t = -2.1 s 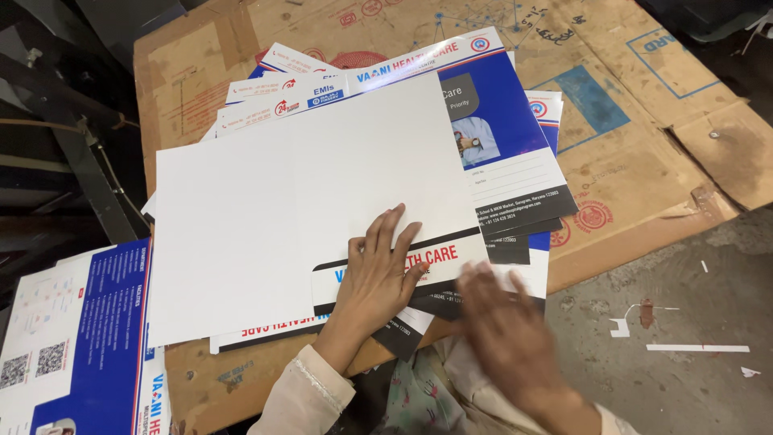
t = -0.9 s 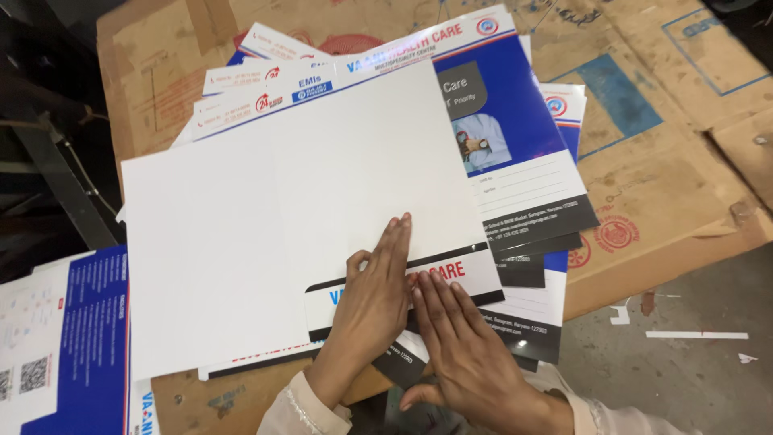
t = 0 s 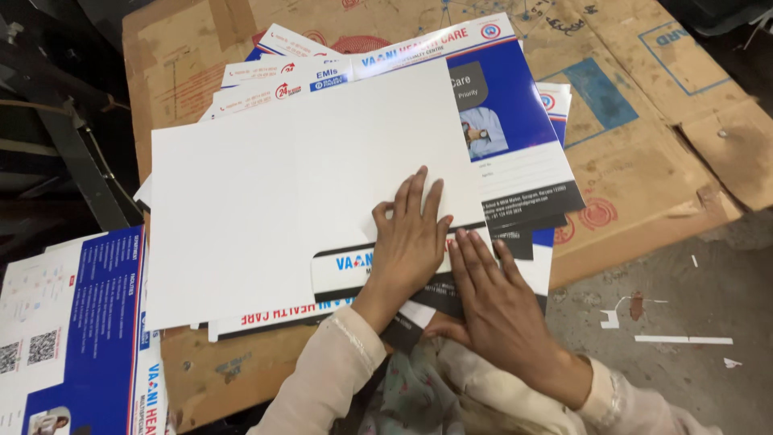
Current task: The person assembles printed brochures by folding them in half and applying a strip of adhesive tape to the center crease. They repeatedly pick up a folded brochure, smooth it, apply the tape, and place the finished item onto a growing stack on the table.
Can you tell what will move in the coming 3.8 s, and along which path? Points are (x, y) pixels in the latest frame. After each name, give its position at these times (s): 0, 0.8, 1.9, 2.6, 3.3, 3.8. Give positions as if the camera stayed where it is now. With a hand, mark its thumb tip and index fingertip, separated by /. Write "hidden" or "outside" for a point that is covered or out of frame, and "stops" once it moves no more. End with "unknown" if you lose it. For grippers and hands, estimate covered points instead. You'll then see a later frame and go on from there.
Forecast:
printed Vaani Health Care brochure: (314, 199) (316, 202) (312, 210) (271, 324) outside outside
left hand: (445, 222)/(438, 185) (347, 235)/(334, 205) (355, 235)/(331, 212) outside outside outside
right hand: (424, 334)/(460, 244) (340, 272)/(351, 191) (456, 264)/(457, 196) (414, 267)/(379, 205) (340, 226)/(325, 153) (485, 266)/(475, 231)

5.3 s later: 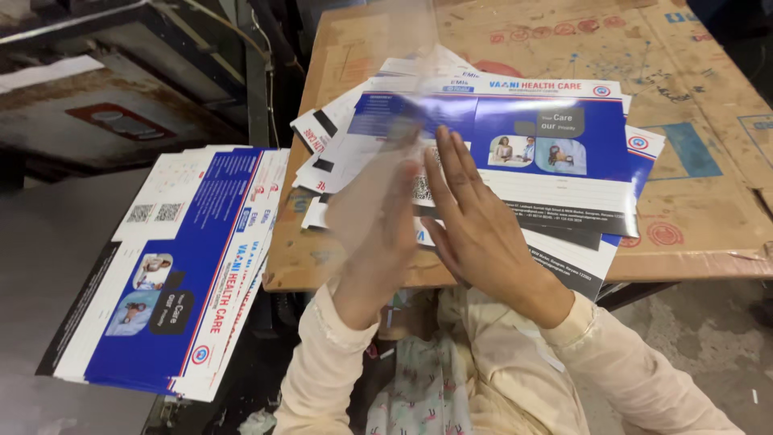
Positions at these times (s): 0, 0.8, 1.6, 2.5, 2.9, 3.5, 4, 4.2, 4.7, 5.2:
printed Vaani Health Care brochure: (405, 133) (407, 175) (405, 173) (410, 163) (411, 160) (405, 152) (582, 123) (564, 130) (573, 130) (577, 136)
left hand: (407, 180)/(415, 158) (412, 264)/(424, 242) (401, 235)/(392, 211) (449, 215)/(452, 189) (397, 203)/(391, 173) (425, 218)/(428, 210) (453, 227)/(464, 203) (466, 253)/(470, 231) (475, 241)/(469, 231) (468, 254)/(460, 228)
right hand: (439, 238)/(442, 201) (548, 264)/(532, 249) (533, 245)/(541, 215) (423, 303)/(461, 236) (478, 311)/(525, 245) (552, 241)/(558, 215) (498, 241)/(484, 229) (499, 250)/(489, 236) (493, 237)/(494, 232) (494, 252)/(508, 234)

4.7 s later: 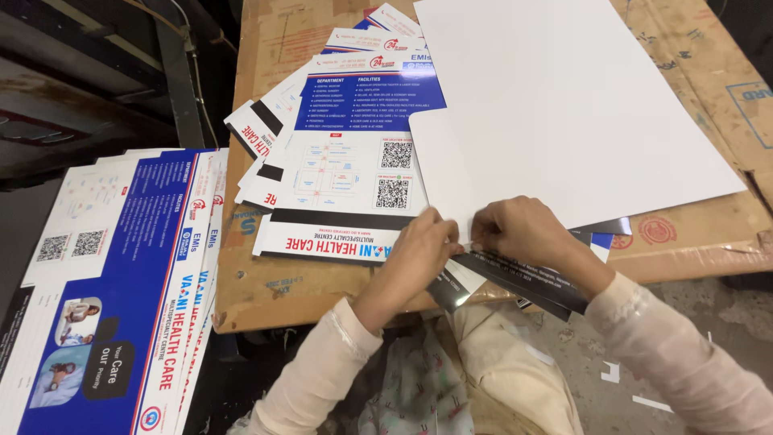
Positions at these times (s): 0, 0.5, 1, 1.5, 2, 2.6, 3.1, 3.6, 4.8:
printed Vaani Health Care brochure: (562, 115) (565, 118) (562, 112) (547, 124) (539, 125) (541, 126) (537, 122) (530, 123) (524, 127)
left hand: (460, 248)/(453, 237) (453, 262)/(442, 233) (448, 265)/(462, 221) (450, 251)/(455, 239) (452, 252)/(453, 245) (447, 251)/(452, 246) (446, 251)/(449, 247) (446, 250)/(450, 246) (457, 256)/(456, 252)
right hand: (479, 243)/(480, 238) (482, 261)/(496, 240) (482, 244)/(479, 236) (473, 256)/(473, 241) (460, 254)/(462, 245) (463, 254)/(460, 242) (461, 252)/(461, 245) (462, 254)/(463, 246) (601, 309)/(611, 290)

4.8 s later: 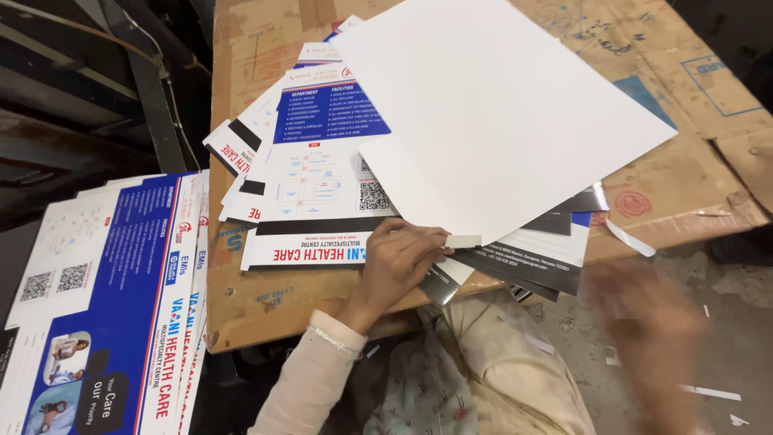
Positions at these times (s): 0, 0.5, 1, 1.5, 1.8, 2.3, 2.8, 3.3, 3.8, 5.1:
printed Vaani Health Care brochure: (495, 121) (432, 142) (366, 187) (364, 182) (373, 181) (367, 184) (366, 182) (369, 177) (379, 177) (362, 185)
left hand: (447, 252)/(445, 248) (429, 268)/(432, 234) (390, 283)/(383, 251) (382, 251)/(362, 228) (386, 257)/(365, 234) (388, 256)/(366, 221) (384, 261)/(370, 209) (441, 212)/(438, 183) (453, 224)/(441, 187) (395, 186)/(397, 168)
right hand: (592, 288)/(598, 268) (533, 264)/(528, 249) (542, 241)/(545, 236) (534, 237)/(545, 229) (538, 236)/(556, 221) (521, 251)/(531, 202) (419, 340)/(424, 258) (424, 330)/(433, 259) (462, 329)/(478, 250) (439, 281)/(470, 203)

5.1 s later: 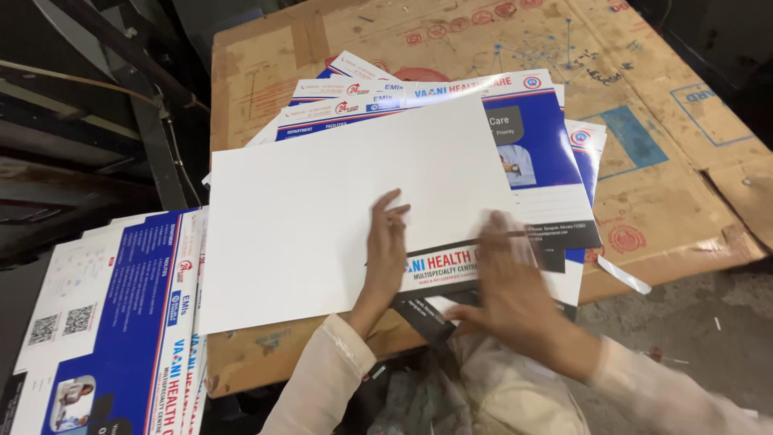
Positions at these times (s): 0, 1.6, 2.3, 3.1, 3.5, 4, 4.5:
printed Vaani Health Care brochure: (356, 217) (375, 205) (356, 283) (86, 406) (95, 367) (82, 390) (82, 390)
printed Vaani Health Care brochure: (540, 157) (540, 157) (540, 157) (540, 157) (397, 185) (401, 207) (350, 282)
left hand: (390, 218)/(392, 196) (436, 242)/(410, 211) outside/(90, 405) outside outside (281, 363)/(288, 333) (294, 402)/(301, 378)
right hand: (438, 316)/(467, 234) (490, 262)/(482, 213) (521, 221)/(514, 194) (474, 173)/(470, 155) (519, 231)/(513, 212) (384, 350)/(375, 289) (370, 422)/(348, 403)

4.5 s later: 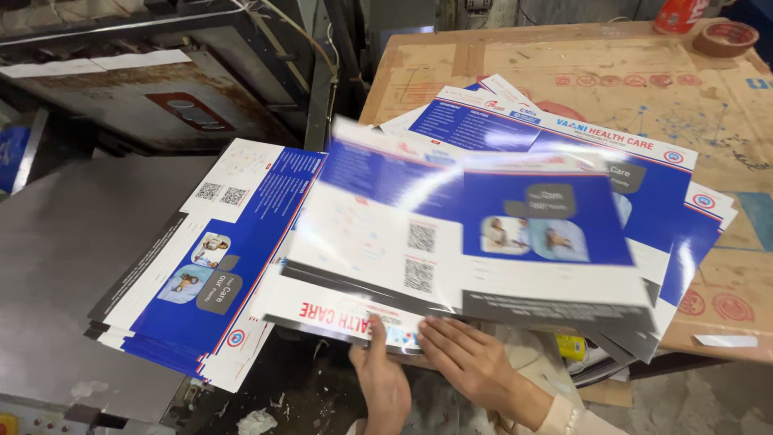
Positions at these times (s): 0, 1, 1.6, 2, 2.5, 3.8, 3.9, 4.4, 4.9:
printed Vaani Health Care brochure: (465, 236) (457, 187) (453, 179) (459, 177) (449, 180) (622, 162) (625, 160) (622, 169) (626, 167)
left hand: (371, 319)/(377, 306) (461, 272)/(468, 267) (525, 232)/(521, 206) (497, 225)/(488, 202) (492, 232)/(478, 201) (509, 274)/(512, 263) (513, 270)/(513, 260) (508, 283)/(504, 243) (505, 273)/(514, 251)
right hand: (433, 358)/(422, 333) (587, 289)/(568, 270) (555, 240)/(564, 228) (478, 241)/(488, 191) (557, 230)/(563, 203) (525, 268)/(527, 263) (524, 266)/(528, 260) (532, 284)/(547, 268) (547, 270)/(543, 264)

